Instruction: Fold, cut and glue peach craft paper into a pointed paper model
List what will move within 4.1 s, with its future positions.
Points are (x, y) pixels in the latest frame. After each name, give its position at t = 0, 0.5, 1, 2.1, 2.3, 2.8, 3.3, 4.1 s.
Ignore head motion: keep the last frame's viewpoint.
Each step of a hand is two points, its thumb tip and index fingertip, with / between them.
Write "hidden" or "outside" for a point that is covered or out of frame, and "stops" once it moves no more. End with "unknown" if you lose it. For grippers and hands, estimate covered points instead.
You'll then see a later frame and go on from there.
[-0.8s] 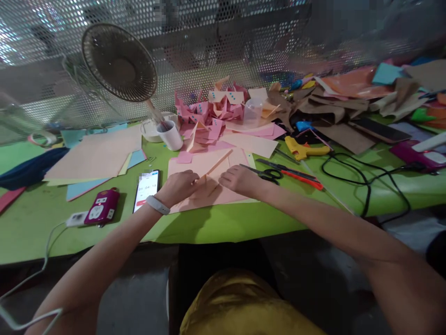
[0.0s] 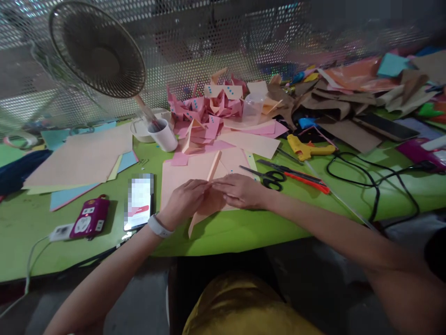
folded peach paper model: (209, 194) (212, 191) (211, 190) (218, 191) (218, 190) (218, 189) (218, 191) (220, 193)
left hand: (205, 193)/(213, 188) (208, 193)/(214, 189) (208, 194)/(213, 185) (221, 203)/(222, 184) (226, 208)/(221, 184) (226, 205)/(221, 184) (224, 201)/(220, 188) (224, 204)/(223, 187)
right hand: (223, 197)/(213, 190) (227, 184)/(219, 184) (225, 182)/(218, 183) (224, 179)/(226, 179) (224, 178)/(226, 179) (224, 177)/(225, 176) (226, 175)/(222, 174) (219, 182)/(232, 184)

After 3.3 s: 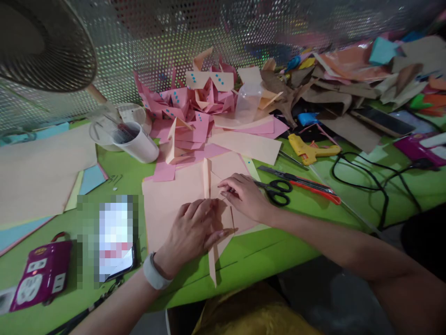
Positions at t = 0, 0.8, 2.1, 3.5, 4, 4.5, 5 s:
left hand: (227, 231)/(219, 209) (227, 232)/(222, 208) (222, 228)/(220, 208) (217, 212)/(204, 218) (223, 213)/(221, 209) (218, 241)/(225, 225) (218, 243)/(222, 229)
right hand: (223, 191)/(219, 190) (216, 201)/(233, 202) (220, 205)/(236, 204) (223, 202)/(237, 204) (222, 201)/(238, 205) (224, 218)/(230, 208) (226, 217)/(221, 203)

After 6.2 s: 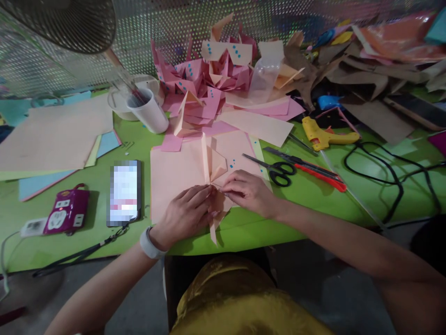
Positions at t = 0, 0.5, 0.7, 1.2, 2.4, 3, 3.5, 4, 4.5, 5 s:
left hand: (213, 210)/(219, 196) (214, 211)/(219, 199) (214, 210)/(217, 198) (214, 210)/(217, 200) (217, 210)/(218, 188) (224, 216)/(219, 186) (225, 219)/(217, 186) (225, 216)/(219, 185) (218, 180)/(203, 185) (226, 187)/(201, 184)
right hand: (224, 193)/(219, 193) (225, 193)/(223, 194) (226, 192)/(224, 194) (225, 184)/(227, 187) (228, 193)/(226, 195) (227, 200)/(226, 198) (223, 206)/(217, 185) (227, 210)/(224, 185) (228, 211)/(226, 189) (229, 208)/(225, 189)

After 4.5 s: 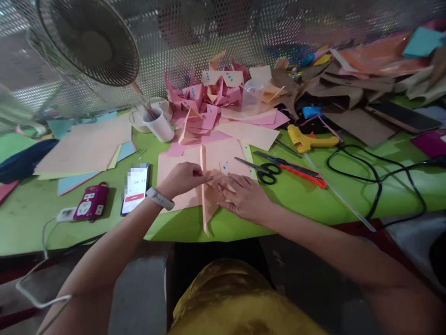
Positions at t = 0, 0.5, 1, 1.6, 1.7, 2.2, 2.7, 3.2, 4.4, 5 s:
folded peach paper model: (210, 188) (211, 188) (210, 188) (211, 189) (211, 189) (210, 187) (211, 186) (197, 169) (207, 171) (192, 165)
left hand: (211, 178)/(199, 183) (218, 184)/(197, 181) (212, 184)/(197, 183) (207, 183)/(196, 181) (208, 182)/(196, 181) (206, 181)/(197, 181) (198, 167)/(191, 175) (189, 152)/(201, 162) (206, 168)/(214, 170) (193, 160)/(197, 159)
right hand: (219, 203)/(219, 186) (220, 202)/(218, 187) (220, 201)/(218, 185) (220, 201)/(218, 187) (220, 201)/(218, 187) (221, 200)/(218, 187) (219, 190)/(218, 186) (209, 167)/(208, 167) (211, 155)/(222, 163) (217, 184)/(188, 170)

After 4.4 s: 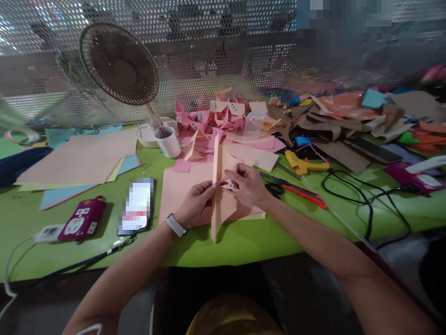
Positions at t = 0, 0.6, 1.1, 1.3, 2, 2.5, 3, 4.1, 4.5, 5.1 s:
folded peach paper model: (220, 188) (206, 181) (207, 182) (208, 182) (206, 178) stops
left hand: (221, 185)/(226, 188) (209, 177)/(210, 176) (208, 178)/(214, 175) (209, 180)/(214, 178) (205, 177)/(212, 174) (206, 177)/(211, 174) (206, 179)/(213, 175) (218, 188)/(217, 186) (218, 188)/(218, 185) (218, 187)/(217, 189)
right hand: (225, 172)/(234, 181) (228, 202)/(204, 186) (215, 218)/(206, 212) (217, 215)/(207, 211) (216, 211)/(215, 209) (216, 204)/(216, 204) (216, 194)/(220, 200) stops

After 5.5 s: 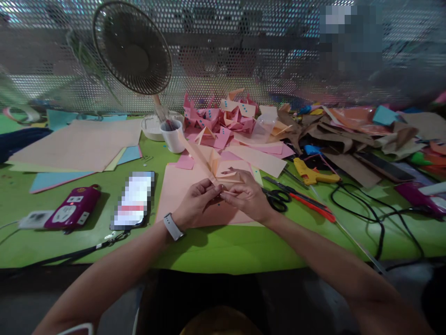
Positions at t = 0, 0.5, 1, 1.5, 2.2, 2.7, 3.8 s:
folded peach paper model: (215, 175) (214, 175) (215, 175) (207, 169) (206, 169) (209, 188) (208, 184)
left hand: (225, 187)/(223, 189) (225, 187)/(224, 189) (225, 187)/(225, 188) (217, 180)/(215, 179) (218, 181)/(216, 179) (226, 193)/(225, 198) (223, 184)/(222, 189)
right hand: (221, 194)/(226, 200) (221, 193)/(225, 200) (221, 194)/(226, 200) (222, 188)/(221, 183) (221, 188)/(219, 184) (229, 199)/(228, 198) (231, 180)/(225, 185)

